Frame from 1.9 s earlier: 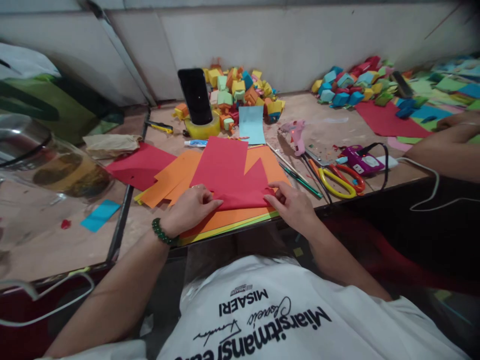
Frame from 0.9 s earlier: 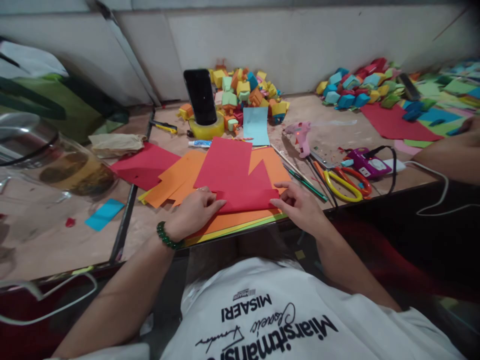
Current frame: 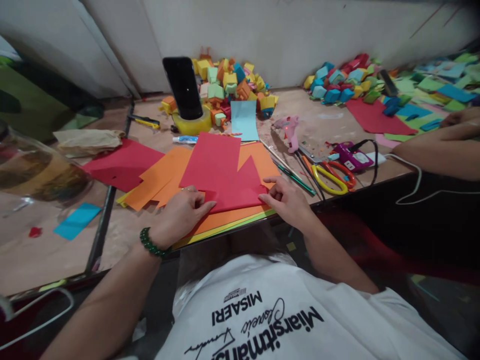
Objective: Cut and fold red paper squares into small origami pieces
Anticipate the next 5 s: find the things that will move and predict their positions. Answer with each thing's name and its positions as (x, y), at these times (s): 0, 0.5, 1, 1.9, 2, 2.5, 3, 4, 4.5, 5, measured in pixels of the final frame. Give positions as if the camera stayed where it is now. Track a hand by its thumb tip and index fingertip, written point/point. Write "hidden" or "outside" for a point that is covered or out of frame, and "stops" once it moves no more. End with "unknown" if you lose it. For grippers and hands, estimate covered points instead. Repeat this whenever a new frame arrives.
left hand: (214, 201)/(195, 213) (214, 203)/(200, 214) (216, 210)/(222, 207) (211, 217)/(219, 215) (211, 218)/(219, 214) (206, 219)/(216, 214) (208, 224)/(221, 215) (206, 227)/(223, 212) (224, 231)/(229, 210) (215, 230)/(222, 214)
right hand: (261, 195)/(262, 184) (262, 196)/(262, 184) (262, 196)/(262, 182) (261, 195)/(262, 183) (261, 194)/(262, 183) (261, 195)/(262, 184) (261, 194)/(262, 184) (266, 198)/(263, 186) (239, 214)/(232, 214) (271, 207)/(256, 211)

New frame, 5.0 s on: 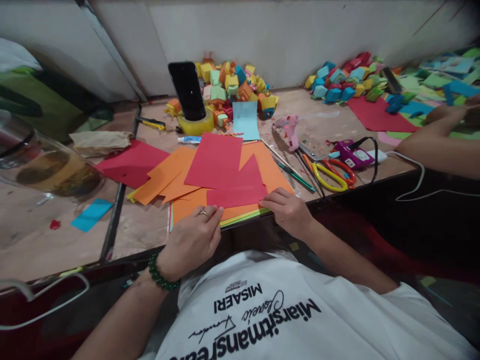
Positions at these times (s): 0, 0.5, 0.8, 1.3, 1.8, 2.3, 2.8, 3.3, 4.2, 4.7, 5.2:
red paper with a pointed corner: (243, 187) (246, 187) (242, 172) (246, 193) (239, 186) (247, 192) (246, 194) (239, 190) (242, 188) stops
left hand: (217, 224)/(224, 209) (217, 208)/(224, 210) (214, 203)/(222, 193) (224, 217)/(220, 197) (209, 210)/(220, 202) (228, 213)/(232, 201) (231, 211)/(225, 196) (230, 209)/(225, 198) (216, 214)/(235, 206) (218, 217)/(236, 212) (219, 216)/(236, 212)
right hand: (271, 202)/(256, 207) (284, 199)/(272, 194) (283, 191)/(290, 161) (275, 187)/(272, 176) (269, 174)/(270, 173) (265, 183)/(254, 183) (256, 211)/(256, 196) (256, 198)/(258, 195) (255, 198)/(249, 180) (257, 197)/(250, 173) (250, 211)/(248, 212)

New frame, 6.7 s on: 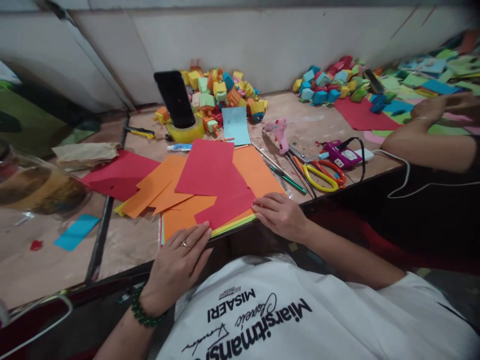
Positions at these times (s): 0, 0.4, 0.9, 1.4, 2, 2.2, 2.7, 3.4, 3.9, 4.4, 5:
red paper with a pointed corner: (229, 201) (236, 195) (239, 191) (241, 193) (243, 195) (243, 194) (243, 194) (243, 195) (240, 196) (246, 197) (247, 196)
green craft knife: (288, 178) (288, 178) (288, 178) (290, 172) (286, 203) (285, 204) (279, 208) (268, 215) (271, 215) (273, 217) (262, 222)
left hand: (206, 246)/(216, 229) (211, 242)/(214, 228) (235, 210)/(226, 192) (236, 214)/(227, 202) (230, 202)/(229, 197) (235, 207)/(241, 191) (241, 214)/(248, 197) (251, 225)/(248, 196) (223, 215)/(230, 197) (230, 220)/(235, 200) (232, 220)/(237, 200)
right hand: (257, 213)/(250, 209) (289, 185)/(289, 182) (302, 181)/(300, 184) (308, 181)/(304, 182) (289, 204)/(285, 203) (290, 206)/(285, 203) (292, 208)/(283, 206) (282, 216)/(273, 215) (283, 216)/(275, 214) (280, 219)/(273, 217) (276, 222)/(268, 220)

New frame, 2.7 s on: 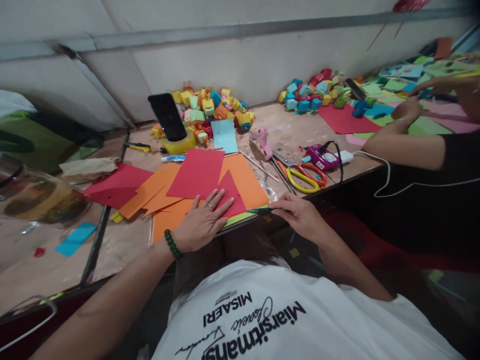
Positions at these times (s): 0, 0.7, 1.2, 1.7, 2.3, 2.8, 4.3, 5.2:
green craft knife: (261, 210) (249, 217) (253, 216) (254, 218) (245, 223) (245, 219) (221, 232) (257, 179)
left hand: (226, 217)/(234, 201) (234, 227)/(234, 200) (208, 218)/(217, 202) (215, 223)/(222, 205) (216, 222)/(223, 204) (208, 216)/(219, 201) (207, 210)/(218, 200) (214, 221)/(209, 202)
right hand: (273, 210)/(266, 208) (263, 217)/(256, 216) (264, 217)/(258, 215) (261, 220)/(255, 219) (258, 223)/(251, 221) (257, 221)/(252, 220) (234, 233)/(228, 230) (266, 183)/(262, 181)

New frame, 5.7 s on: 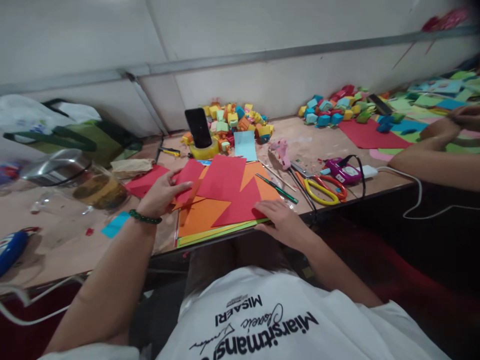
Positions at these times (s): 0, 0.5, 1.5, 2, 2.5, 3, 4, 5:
red paper with a pointed corner: (245, 205) (254, 204) (162, 184) stops
rectangular red paper sheet: (223, 178) (223, 178) (225, 188) (231, 199) (236, 197) (236, 197) (235, 202) (245, 174)
red paper strip: (188, 181) (173, 193) stops
left hand: (195, 183)/(188, 172) (235, 212)/(225, 181) (196, 217)/(200, 204) (221, 233)/(228, 221) (201, 210)/(215, 197) (234, 208)/(233, 217) (228, 209)/(228, 188) (241, 161)/(236, 175)
right hand: (256, 225)/(252, 213) (279, 211)/(274, 208) (229, 214)/(225, 213) (237, 246)/(230, 219) (277, 205)/(262, 204) (263, 202)/(265, 206) (244, 196)/(250, 192) (253, 155)/(255, 144)

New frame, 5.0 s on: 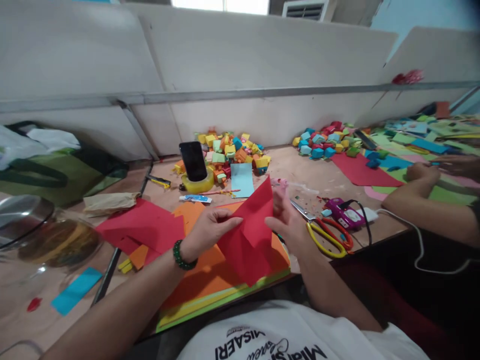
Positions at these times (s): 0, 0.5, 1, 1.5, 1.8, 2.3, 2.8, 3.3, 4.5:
rectangular red paper sheet: (249, 233) (248, 234) (246, 235) (248, 243) (249, 243) (245, 243) (241, 244) (236, 244) (234, 237)
left hand: (244, 218)/(238, 228) (243, 221)/(244, 227) (242, 220)/(239, 232) (242, 227)/(233, 242) (242, 227)/(235, 242) (239, 225)/(230, 241) (237, 228)/(221, 241) (235, 224)/(227, 234) (255, 261)/(254, 238)
right hand: (260, 214)/(259, 194) (249, 222)/(254, 213) (247, 224)/(252, 216) (273, 206)/(279, 205) (278, 206)/(283, 204) (283, 206)/(291, 199) (287, 207)/(296, 194) (290, 208)/(299, 196) (252, 230)/(250, 220)

